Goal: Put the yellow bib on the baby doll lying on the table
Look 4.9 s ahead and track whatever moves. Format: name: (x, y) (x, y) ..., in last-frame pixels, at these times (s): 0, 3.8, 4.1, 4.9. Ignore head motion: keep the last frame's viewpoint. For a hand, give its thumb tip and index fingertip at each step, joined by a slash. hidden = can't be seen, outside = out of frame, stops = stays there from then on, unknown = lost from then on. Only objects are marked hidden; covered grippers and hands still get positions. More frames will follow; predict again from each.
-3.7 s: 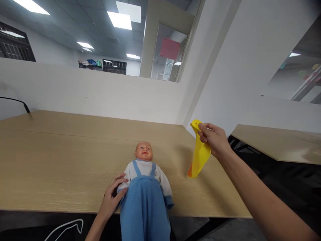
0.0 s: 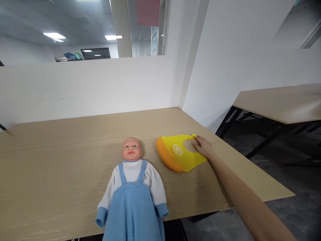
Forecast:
baby doll in blue overalls: (132, 197) (136, 157) (136, 161) (136, 161)
right hand: (192, 142)/(193, 137) (141, 126)/(139, 130) (146, 130)/(145, 135) unknown

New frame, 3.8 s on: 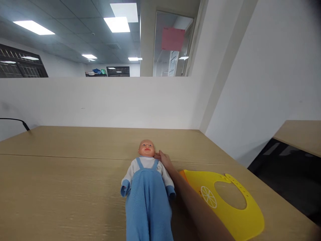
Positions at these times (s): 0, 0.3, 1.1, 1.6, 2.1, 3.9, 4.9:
yellow bib with orange pocket: (218, 202) (218, 202) (218, 202) (218, 202) (207, 203) (149, 178) (146, 170)
baby doll in blue overalls: (147, 189) (148, 197) stops
right hand: (158, 150)/(156, 154) (166, 159)/(163, 163) unknown

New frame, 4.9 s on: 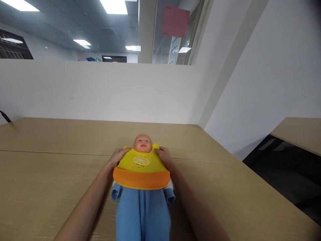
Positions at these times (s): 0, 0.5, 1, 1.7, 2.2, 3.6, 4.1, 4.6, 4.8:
left hand: (131, 150)/(131, 152) (132, 152)/(132, 154) (133, 153)/(135, 153) (131, 148)/(134, 147) (128, 145)/(135, 147) (130, 146)/(136, 146) (133, 150)/(136, 152) stops
right hand: (155, 151)/(155, 152) (156, 152)/(155, 149) (155, 153)/(149, 149) (152, 149)/(147, 148) unknown

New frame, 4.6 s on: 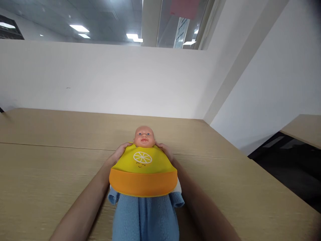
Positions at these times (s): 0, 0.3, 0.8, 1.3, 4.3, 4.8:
left hand: (133, 145)/(137, 147) (132, 145)/(136, 146) (132, 145)/(136, 144) (130, 140)/(137, 143) (135, 142)/(136, 139) (134, 143)/(134, 136)

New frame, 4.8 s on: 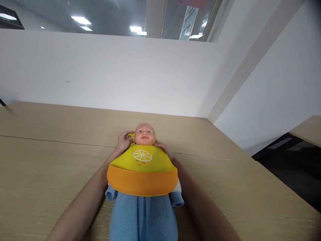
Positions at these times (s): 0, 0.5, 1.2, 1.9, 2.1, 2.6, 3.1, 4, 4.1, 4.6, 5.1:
left hand: (134, 140)/(134, 133) (133, 134)/(132, 134) (134, 139)/(133, 134) (132, 141)/(129, 144) (132, 141)/(127, 144) (132, 140)/(129, 143) (130, 139)/(131, 139) (129, 137)/(130, 139) (129, 137)/(130, 139) (128, 137)/(127, 141) (130, 140)/(129, 143)

